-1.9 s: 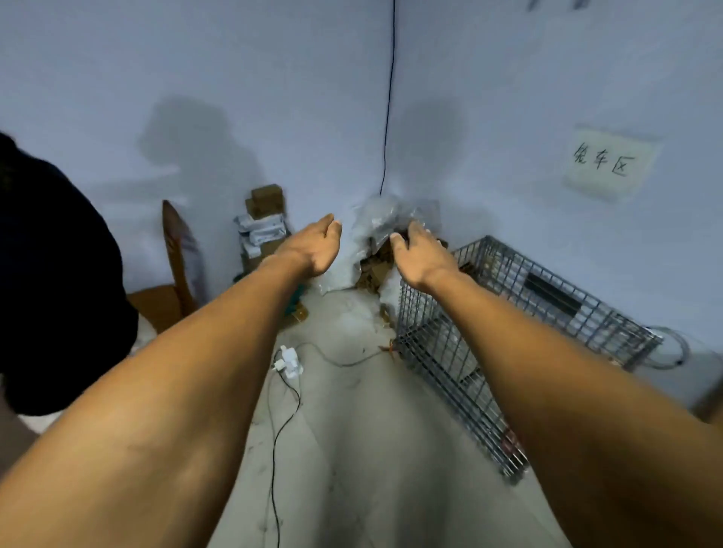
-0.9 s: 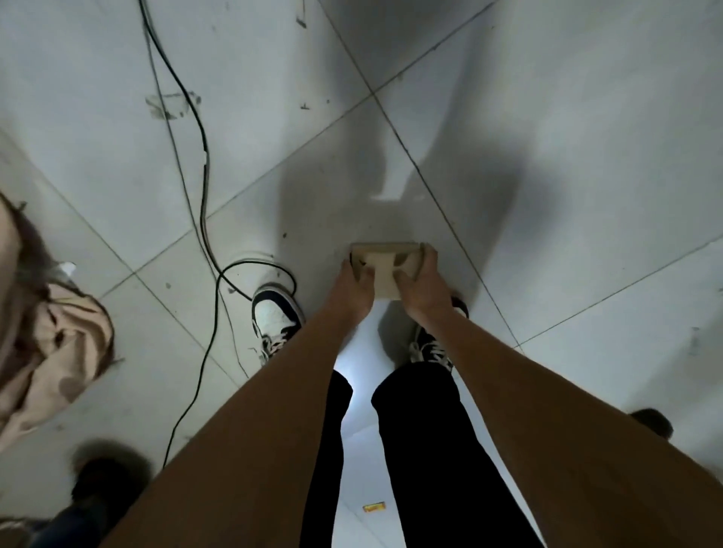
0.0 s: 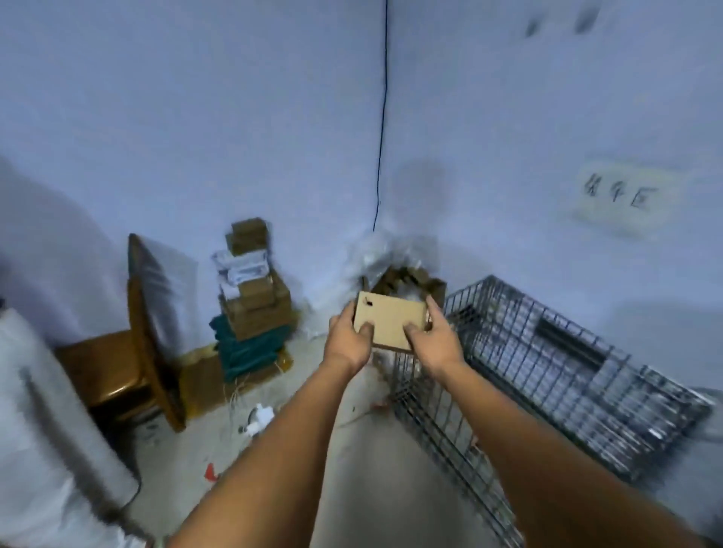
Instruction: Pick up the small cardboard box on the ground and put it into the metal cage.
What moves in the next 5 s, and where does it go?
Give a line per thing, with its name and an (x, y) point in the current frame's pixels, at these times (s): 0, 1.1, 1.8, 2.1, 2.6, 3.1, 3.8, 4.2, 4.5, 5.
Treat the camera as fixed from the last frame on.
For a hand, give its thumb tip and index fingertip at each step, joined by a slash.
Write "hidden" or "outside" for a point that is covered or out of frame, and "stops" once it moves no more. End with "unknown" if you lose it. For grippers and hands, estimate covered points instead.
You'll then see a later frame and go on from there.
small brown cardboard box: (391, 321) (411, 113) (510, 179) (525, 222) (496, 320) (483, 348) stops
left hand: (369, 325)/(358, 304) (396, 119)/(385, 116) (500, 186)/(494, 186) (515, 233)/(513, 231) (489, 319)/(485, 326) (474, 356)/(476, 354) (471, 354)/(471, 346) (474, 352)/(473, 346) (474, 358)/(470, 349) (476, 358)/(473, 353)
right hand: (405, 324)/(426, 298) (432, 123)/(450, 125) (520, 189)/(531, 191) (532, 232)/(545, 239) (493, 330)/(508, 335) (482, 360)/(488, 359) (485, 352)/(489, 360) (481, 355)/(489, 364) (480, 357)/(482, 359) (483, 351)/(484, 358)

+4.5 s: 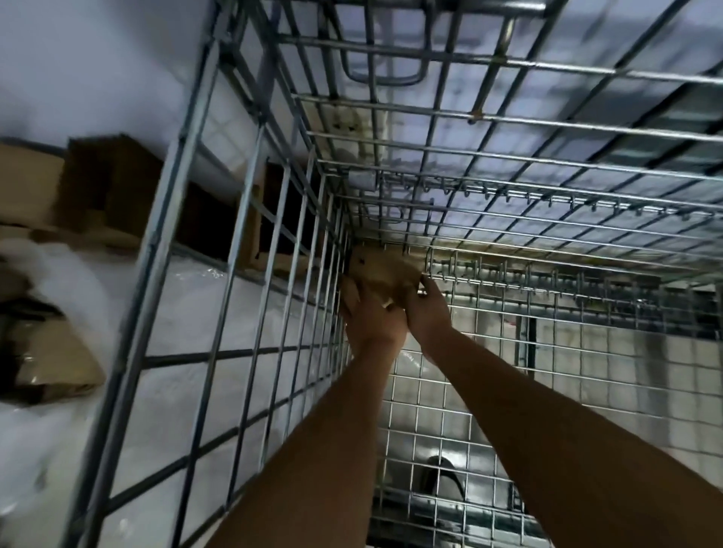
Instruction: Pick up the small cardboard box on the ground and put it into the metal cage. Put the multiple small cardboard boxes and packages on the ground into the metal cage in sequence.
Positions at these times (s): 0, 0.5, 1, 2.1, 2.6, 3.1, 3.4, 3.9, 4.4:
small brown cardboard box: (384, 272) (386, 271) (397, 293) (381, 286) (384, 289) stops
left hand: (393, 304)/(361, 273) (400, 299)/(376, 280) (381, 295)/(363, 283) (373, 331)/(366, 296) (439, 226)/(405, 193) unknown
right hand: (403, 285)/(405, 275) (404, 275)/(410, 277) (409, 291)/(434, 287) (389, 290)/(406, 289) (462, 209)/(476, 215) unknown

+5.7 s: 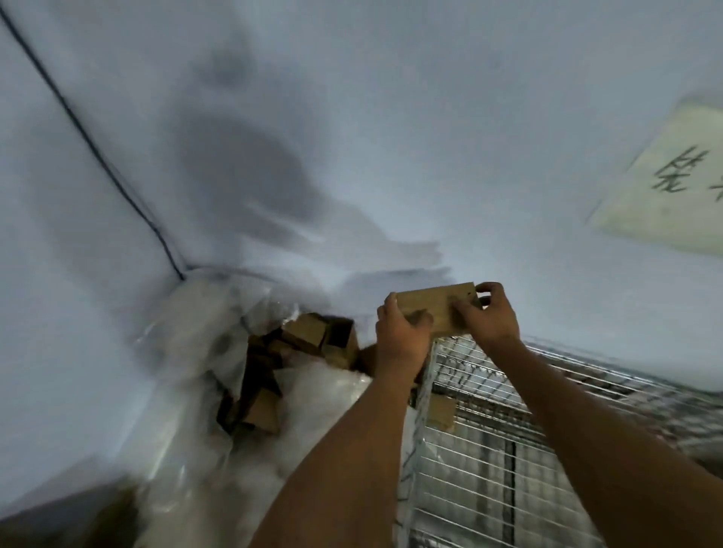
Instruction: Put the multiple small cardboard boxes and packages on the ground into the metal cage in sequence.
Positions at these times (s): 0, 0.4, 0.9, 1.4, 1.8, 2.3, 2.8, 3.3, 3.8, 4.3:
narrow brown cardboard box: (436, 311) (499, 441) (438, 434) (442, 426) hidden hidden hidden hidden hidden (441, 431)
taped cardboard box with printed stamp: outside outside outside outside outside outside outside outside (53, 287) (479, 260)
left hand: (429, 312)/(399, 295) (492, 445)/(471, 419) (435, 446)/(423, 435) (443, 445)/(435, 427) (521, 324)/(508, 315) (272, 101)/(251, 84) outside outside outside (461, 278)/(436, 270)
right hand: (454, 298)/(473, 291) (515, 442)/(524, 442) (448, 440)/(453, 436) (461, 438)/(456, 441) (528, 319)/(518, 335) (325, 65)/(339, 78) outside outside (71, 279)/(101, 258) (516, 265)/(521, 254)

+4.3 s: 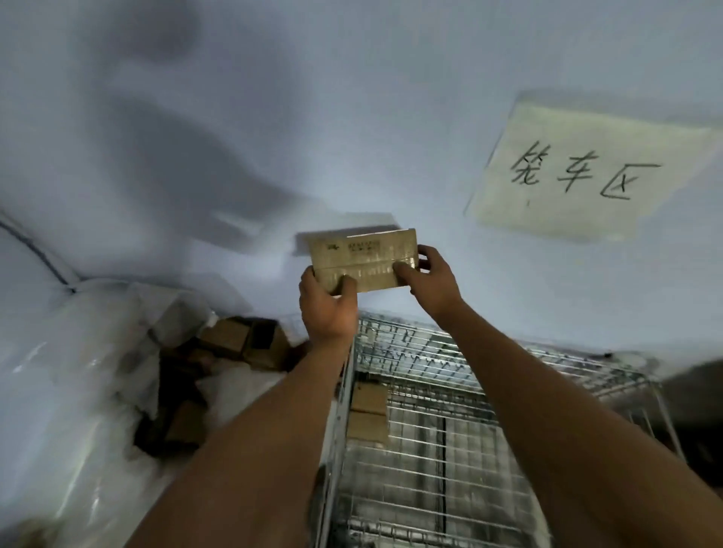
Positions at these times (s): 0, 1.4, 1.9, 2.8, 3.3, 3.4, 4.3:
taped cardboard box with printed stamp: (364, 261) (369, 456) (363, 454) stops
left hand: (348, 280)/(326, 272) (370, 486)/(356, 463) (397, 395)/(392, 398) unknown
right hand: (396, 265)/(407, 252) (387, 466)/(394, 464) (413, 404)/(424, 404) outside outside outside outside

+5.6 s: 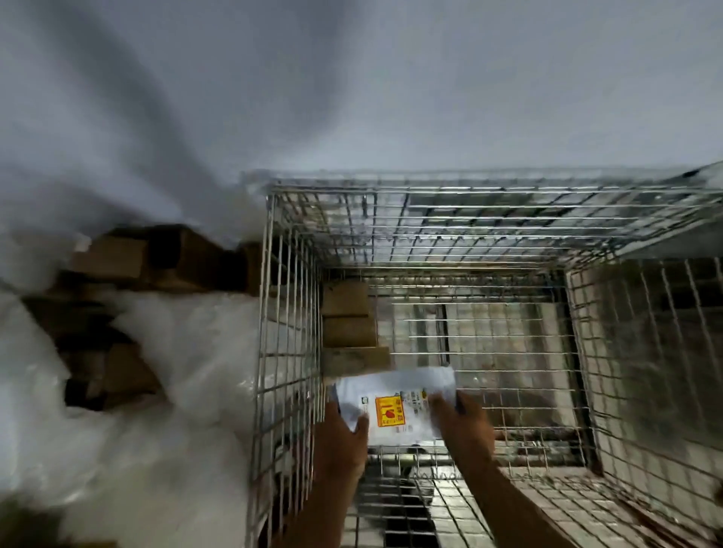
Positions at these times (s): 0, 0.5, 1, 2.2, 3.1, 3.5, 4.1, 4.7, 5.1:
white mailer with yellow sticker: (396, 407) (362, 408) (379, 412) stops
white mailer with white shipping label: outside outside outside outside outside outside hidden (424, 327) (390, 450)
left hand: (370, 407)/(347, 401) (354, 419)/(335, 393) (367, 343)/(354, 329) unknown
right hand: (436, 393)/(436, 413) (387, 414)/(390, 405) (385, 339)/(394, 336) unknown

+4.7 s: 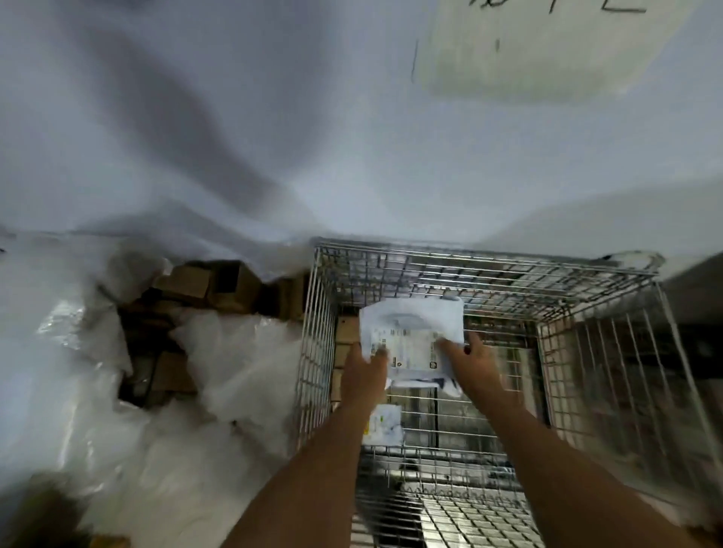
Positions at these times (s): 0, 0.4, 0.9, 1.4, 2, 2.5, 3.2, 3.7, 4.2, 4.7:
white mailer with white shipping label: (411, 342) (383, 459) (358, 423) (359, 423) hidden hidden hidden hidden hidden hidden
left hand: (385, 348)/(368, 343) (362, 454)/(348, 441) (349, 447)/(339, 423) (354, 430)/(340, 417) outside unknown
right hand: (438, 341)/(451, 340) (391, 450)/(404, 451) (373, 425)/(380, 420) (377, 415)/(387, 422) (332, 40)/(378, 67) unknown

